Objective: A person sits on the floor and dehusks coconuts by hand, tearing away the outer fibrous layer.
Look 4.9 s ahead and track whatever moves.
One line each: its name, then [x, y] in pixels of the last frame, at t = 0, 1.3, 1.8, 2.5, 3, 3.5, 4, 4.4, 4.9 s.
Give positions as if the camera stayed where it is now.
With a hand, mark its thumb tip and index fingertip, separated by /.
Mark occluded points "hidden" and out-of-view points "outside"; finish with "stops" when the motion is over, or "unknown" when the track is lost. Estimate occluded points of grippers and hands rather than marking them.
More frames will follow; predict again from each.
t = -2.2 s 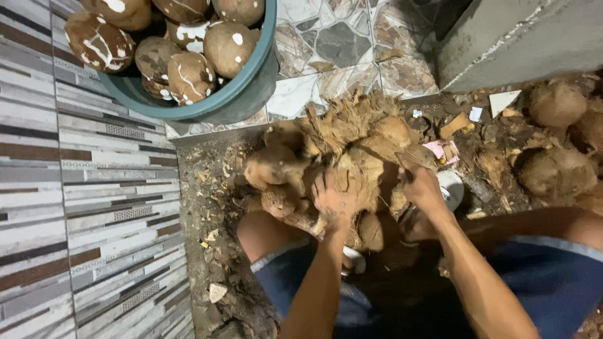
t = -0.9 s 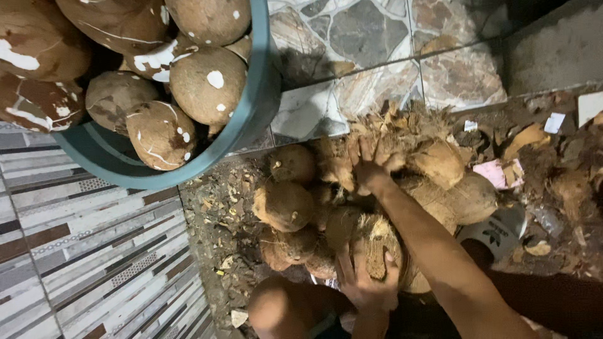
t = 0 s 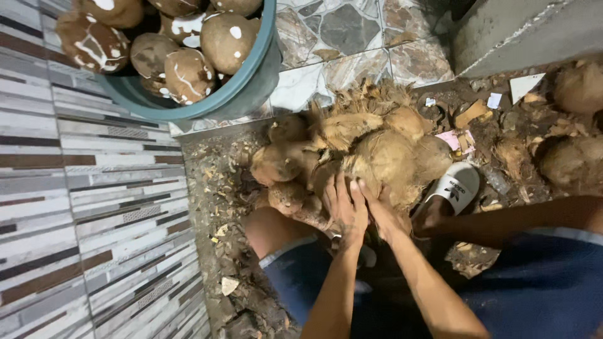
fibrous brown coconut: [347, 183] [409, 307] [413, 320] [418, 337] outside outside outside [433, 334] [426, 328]
left hand: [356, 187]/[344, 175] [373, 246]/[390, 245] [389, 257]/[404, 254] [417, 271]/[431, 277] [425, 277]/[436, 288] [422, 308]/[431, 272] outside/[415, 271] [417, 311]/[430, 298] [389, 331]/[406, 289]
right hand: [367, 185]/[384, 189] outside/[440, 320] outside outside outside outside outside outside outside

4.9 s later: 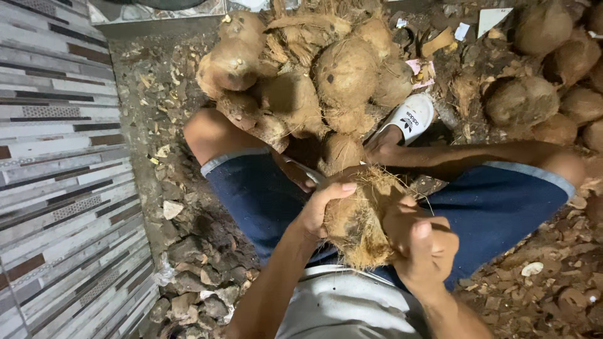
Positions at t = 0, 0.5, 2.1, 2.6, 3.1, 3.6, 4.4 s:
fibrous brown coconut: [366, 215] [355, 204] [367, 211] [359, 205] [365, 205] [356, 198] [367, 198]
left hand: [330, 228]/[351, 193] [338, 177]/[357, 185] [358, 193]/[383, 162] [339, 192]/[357, 168] [345, 198]/[356, 171] [323, 236]/[321, 175] [330, 189]/[355, 157]
right hand: [421, 228]/[407, 266] [399, 229]/[380, 236] [432, 247]/[421, 271] [418, 244]/[391, 248] [451, 215]/[428, 242] [445, 248]/[395, 227] [591, 176]/[496, 202]

